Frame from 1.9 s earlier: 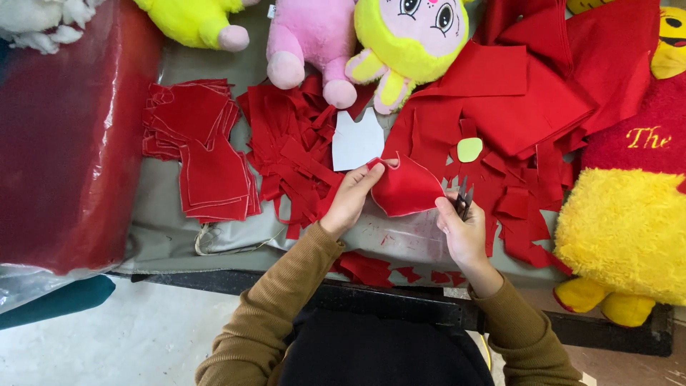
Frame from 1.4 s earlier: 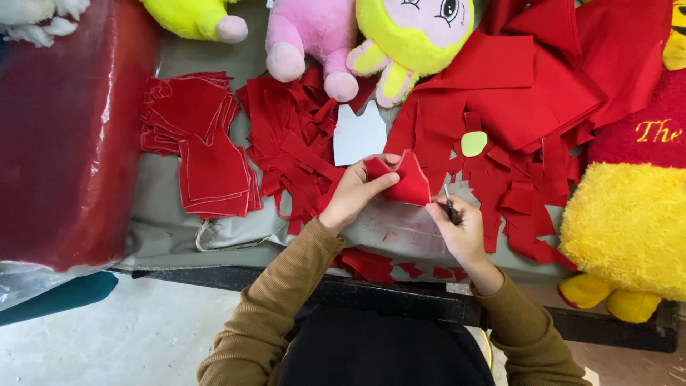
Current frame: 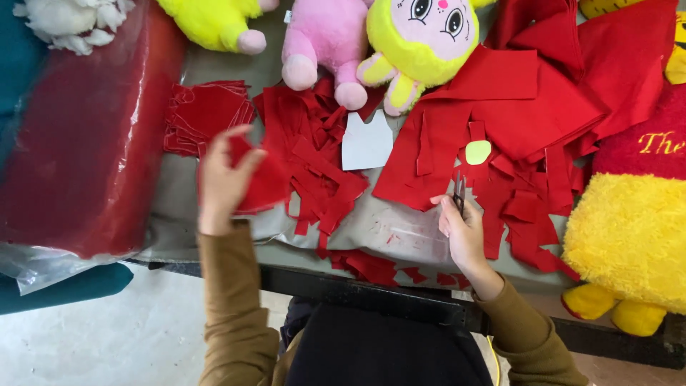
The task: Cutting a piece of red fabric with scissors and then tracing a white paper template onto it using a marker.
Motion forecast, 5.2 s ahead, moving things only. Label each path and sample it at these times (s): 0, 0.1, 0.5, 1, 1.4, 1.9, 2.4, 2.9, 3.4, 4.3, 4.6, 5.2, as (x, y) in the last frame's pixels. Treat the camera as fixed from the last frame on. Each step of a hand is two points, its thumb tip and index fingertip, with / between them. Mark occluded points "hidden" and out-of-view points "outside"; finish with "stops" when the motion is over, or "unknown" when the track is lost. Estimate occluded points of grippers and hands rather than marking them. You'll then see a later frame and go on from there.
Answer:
small red cut-out fabric piece: (255, 174) (236, 170) (239, 170) (233, 171) stops
small black scissors: (459, 195) (458, 195) (463, 193) (495, 179) (434, 163) (552, 150) (471, 144) (492, 113) (444, 101) (470, 162) (475, 158) (481, 118)
long red fabric panel: (423, 150) (423, 150) (423, 150) (423, 150) (423, 150) (451, 161) (442, 154) (434, 152) stops
left hand: (264, 151)/(248, 124) (238, 151)/(221, 125) (243, 145)/(200, 120) (272, 163)/(262, 141) (395, 176)/(387, 145) (414, 201)/(405, 178) (415, 200)/(424, 189) (414, 199)/(421, 197) (412, 200)/(422, 197) (408, 192)/(391, 166) (407, 196)/(387, 168) (399, 211)/(391, 176)
right hand: (447, 198)/(434, 201) (445, 199)/(433, 202) (449, 197)/(436, 198) (484, 176)/(486, 173) (408, 173)/(435, 164) (538, 171)/(556, 160) (450, 151)/(456, 141) (476, 102)/(508, 105) (450, 113)/(446, 95) (464, 165)/(463, 151) (477, 144)/(475, 126) (454, 123)/(443, 115)

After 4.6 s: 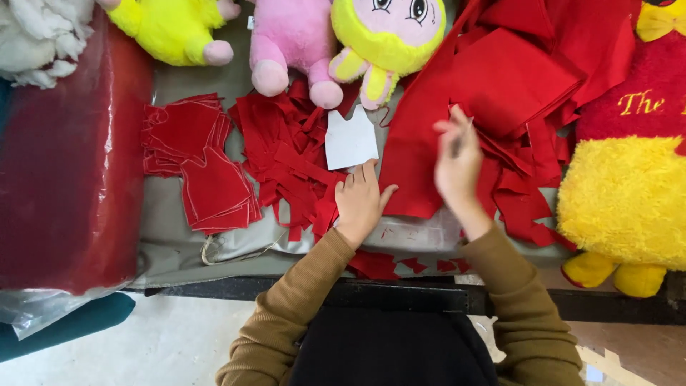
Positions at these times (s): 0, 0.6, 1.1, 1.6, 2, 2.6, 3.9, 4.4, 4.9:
small black scissors: (458, 143) (459, 102) (439, 150) (450, 184) (482, 169) (432, 158) (466, 148) (487, 139) (494, 144)
white paper template: (350, 140) (350, 140) (350, 140) (350, 140) (350, 140) (350, 140) (352, 142) (387, 144) (419, 176)
left hand: (396, 189)/(373, 163) (390, 205)/(378, 172) (379, 226)/(377, 178) (385, 200)/(400, 176) (401, 194)/(400, 167) (397, 165)/(398, 153) (362, 165)/(354, 140) (393, 165)/(395, 152) (415, 200)/(422, 172)
right hand: (458, 128)/(454, 110) (433, 110)/(422, 103) (423, 151)/(410, 151) (438, 178)/(419, 192) (466, 161)/(470, 162) (424, 162)/(436, 153) (457, 144)/(466, 133) (476, 131)/(483, 132) (477, 135)/(473, 140)

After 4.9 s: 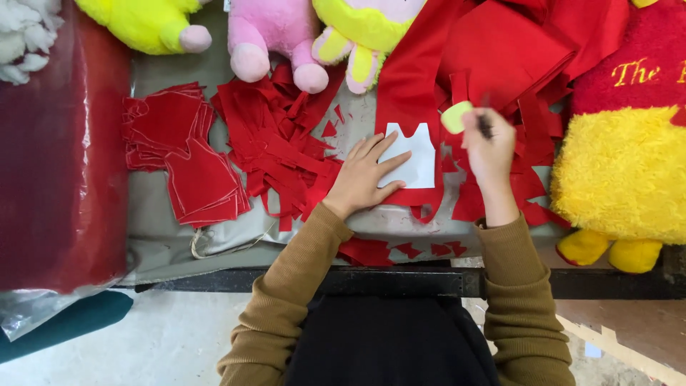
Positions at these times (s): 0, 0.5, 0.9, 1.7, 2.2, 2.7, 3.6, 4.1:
small black scissors: (483, 122) (436, 147) (438, 139) (438, 119) (453, 137) (440, 136) (448, 143) (450, 147)
white paper template: (407, 159) (404, 173) (404, 175) (404, 154) stops
yellow-green marking chalk: (457, 117) (425, 159) (425, 146) (419, 127) (433, 151) (425, 146) (432, 151) (436, 150)
left hand: (405, 184)/(410, 155) (398, 196)/(404, 173) (398, 197)/(406, 165) (399, 174)/(408, 141) (415, 199)/(409, 173) (439, 231)/(460, 229) (387, 192)/(394, 154) (377, 174)/(387, 158)
right hand: (467, 114)/(462, 119) (430, 151)/(427, 154) (429, 145)/(429, 142) (425, 120)/(426, 128) (439, 145)/(436, 141) (428, 141)/(425, 140) (438, 147)/(432, 146) (441, 150)/(445, 140)

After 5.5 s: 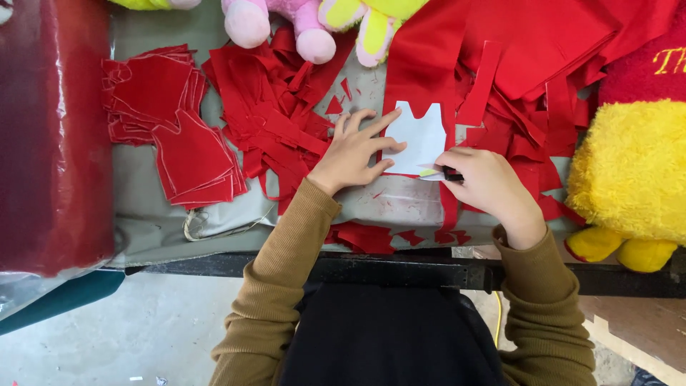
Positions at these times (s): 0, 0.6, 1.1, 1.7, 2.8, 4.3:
small black scissors: (443, 175) (450, 183) (427, 182) (392, 183) (447, 181) (475, 150)
yellow-green marking chalk: (430, 172) hidden hidden (384, 175) hidden (455, 153)
left hand: (389, 162)/(400, 153) (389, 162)/(399, 155) (394, 160)/(397, 154) (392, 159)/(397, 152) (392, 162)/(397, 153) (407, 163)/(402, 143)
right hand: (444, 181)/(440, 170) (449, 186)/(448, 179) (427, 181)/(426, 177) (395, 180)/(392, 177) (447, 182)/(444, 177) (459, 156)/(467, 154)

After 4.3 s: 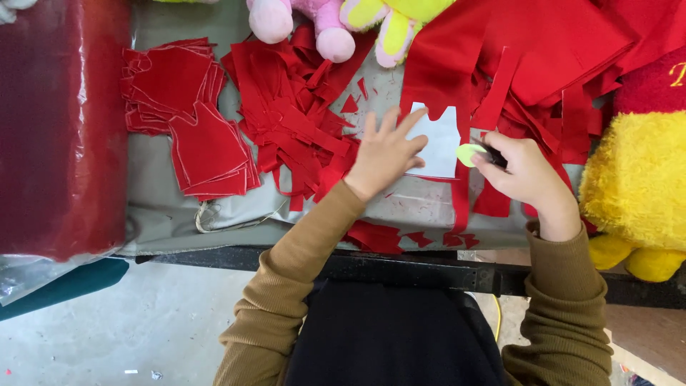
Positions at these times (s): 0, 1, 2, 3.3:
small black scissors: (490, 153) (463, 173) (465, 182) (471, 123)
yellow-green marking chalk: (469, 155) (460, 163) (459, 172) (460, 125)
left hand: (421, 164)/(417, 143) (443, 175)/(439, 149) (443, 174)/(438, 150) (441, 168)/(445, 142)
right hand: (474, 159)/(482, 157) (456, 178)/(468, 167) (456, 186)/(468, 177) (464, 130)/(473, 120)

